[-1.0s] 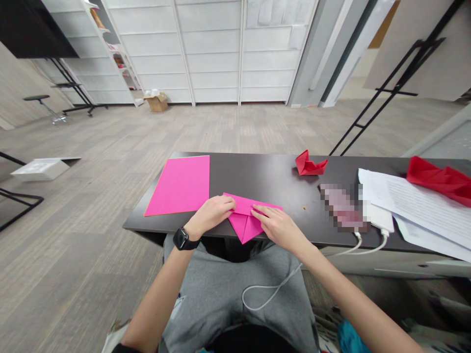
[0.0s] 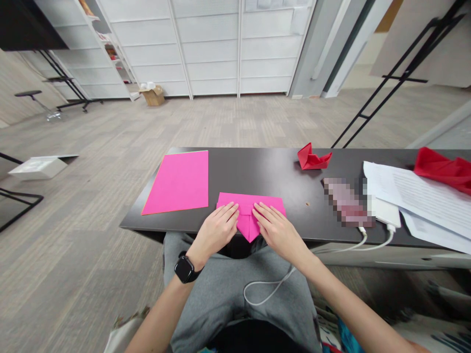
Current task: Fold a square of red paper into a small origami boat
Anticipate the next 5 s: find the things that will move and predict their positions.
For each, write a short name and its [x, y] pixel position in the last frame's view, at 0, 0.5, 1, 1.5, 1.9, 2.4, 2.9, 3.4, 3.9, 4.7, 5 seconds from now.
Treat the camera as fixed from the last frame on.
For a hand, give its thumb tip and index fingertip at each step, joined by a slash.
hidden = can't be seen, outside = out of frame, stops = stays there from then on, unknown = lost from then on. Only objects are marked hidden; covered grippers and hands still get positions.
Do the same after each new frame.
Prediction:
folded pink paper: [249, 213] [250, 212] [250, 211] [250, 209] [250, 207] [252, 212] [250, 213] [251, 214] [264, 217] [264, 200] [258, 201]
left hand: [235, 222]/[242, 212] [234, 222]/[241, 213] [241, 224]/[249, 212] [251, 227]/[254, 212] [249, 228]/[252, 212] [250, 229]/[253, 213] [231, 227]/[232, 208] [219, 225]/[222, 209] [235, 232]/[237, 213] [234, 199]/[230, 193] [237, 197]/[229, 187]
right hand: [260, 224]/[250, 212] [260, 224]/[250, 212] [259, 224]/[249, 213] [260, 224]/[250, 213] [249, 226]/[243, 208] [270, 231]/[264, 209] [276, 231]/[270, 208] unknown

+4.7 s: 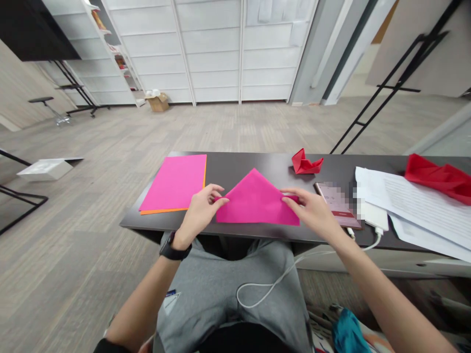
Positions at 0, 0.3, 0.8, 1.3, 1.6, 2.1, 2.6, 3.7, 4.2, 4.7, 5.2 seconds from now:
folded pink paper: [255, 201] [251, 203] [250, 204] [250, 204] [250, 198] [250, 198] [250, 196] [250, 194] [250, 192] stops
left hand: [227, 199]/[224, 193] [231, 198]/[225, 188] [227, 204]/[235, 203] [235, 218]/[238, 207] [229, 208]/[235, 206] [228, 200]/[228, 195] [239, 216]/[246, 208] [228, 198]/[225, 187] [231, 196]/[228, 199] [230, 195]/[226, 191] [230, 197]/[227, 191]
right hand: [282, 200]/[274, 196] [273, 196]/[269, 197] [275, 205]/[265, 204] [267, 220]/[265, 206] [273, 213]/[267, 208] [275, 204]/[270, 200] [274, 204]/[268, 204] [274, 208]/[266, 203] [275, 202]/[268, 196] [273, 194]/[268, 195] [270, 199]/[268, 192]

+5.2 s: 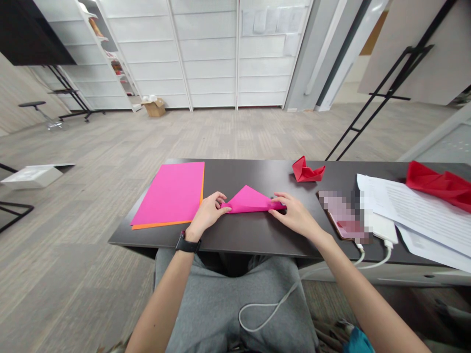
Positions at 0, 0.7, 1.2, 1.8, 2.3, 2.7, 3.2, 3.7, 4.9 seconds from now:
left hand: [230, 209]/[226, 202] [226, 211]/[223, 201] [226, 204]/[222, 207] [227, 204]/[221, 208] [226, 205]/[220, 205] [223, 205]/[219, 206] [225, 212]/[236, 210] [235, 225]/[243, 213] [239, 228]/[244, 214]
right hand: [272, 210]/[270, 202] [275, 209]/[274, 212] [276, 201]/[275, 204] [276, 202]/[275, 205] [276, 204]/[276, 208] [275, 204]/[274, 207] [274, 204]/[272, 207] [274, 204]/[273, 208] [245, 232]/[242, 214]

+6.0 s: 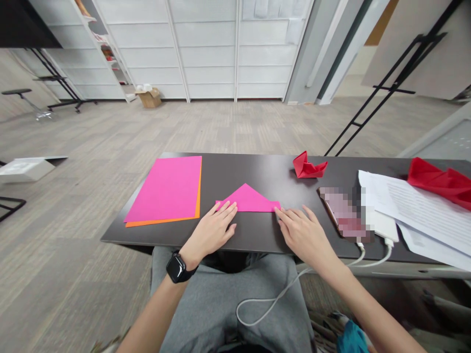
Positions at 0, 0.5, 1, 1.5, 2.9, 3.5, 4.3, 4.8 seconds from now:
folded pink paper: [247, 200] [246, 201] [246, 201] [247, 202] [245, 202] [241, 201] [236, 196] [236, 201]
left hand: [234, 224]/[238, 208] [224, 221]/[226, 208] [223, 222]/[224, 209] [224, 222]/[229, 211] [223, 211]/[222, 198] [227, 205]/[222, 191] [245, 208]/[240, 202] [239, 209]/[233, 202]
right hand: [282, 221]/[275, 212] [281, 222]/[273, 211] [279, 223]/[273, 212] [278, 222]/[273, 212] [270, 210]/[269, 203] [260, 211]/[250, 202] [253, 214]/[243, 214] [257, 221]/[244, 213]

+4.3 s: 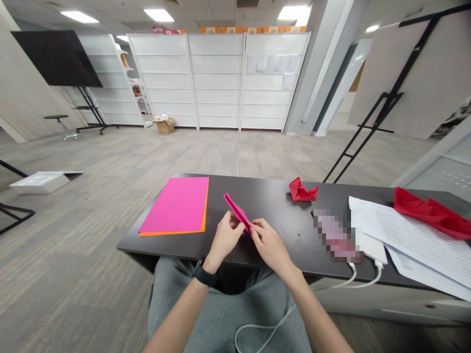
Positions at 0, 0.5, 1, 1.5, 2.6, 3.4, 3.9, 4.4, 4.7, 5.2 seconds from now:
folded pink paper: [238, 213] [238, 217] [240, 226] [240, 219] [248, 224] [249, 224] [250, 226] [248, 227] [249, 225] [247, 220]
left hand: [245, 223]/[242, 218] [240, 224]/[235, 218] [225, 226]/[219, 213] [222, 226]/[215, 208] [220, 228]/[220, 228] [219, 223]/[216, 219] [220, 233]/[223, 230] [221, 229]/[221, 229] [221, 228]/[221, 228] [221, 228]/[219, 224]
right hand: [253, 228]/[243, 229] [255, 235]/[245, 228] [259, 242]/[251, 234] [261, 236]/[257, 220] [267, 231]/[263, 229] [267, 231]/[264, 231] [268, 231]/[265, 230] [269, 231]/[264, 231] [268, 229]/[265, 230] [267, 226]/[268, 220]

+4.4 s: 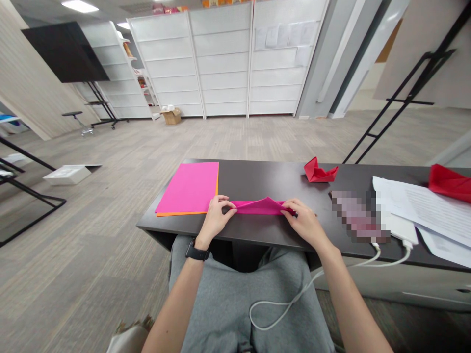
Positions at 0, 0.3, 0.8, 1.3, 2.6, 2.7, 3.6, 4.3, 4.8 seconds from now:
right hand: [284, 211]/[279, 212] [282, 209]/[279, 210] [282, 207]/[283, 201] [285, 207]/[289, 197] [284, 209]/[282, 205] [284, 209]/[282, 206] [284, 208]/[284, 200] [285, 208]/[286, 203] [283, 212]/[277, 210]

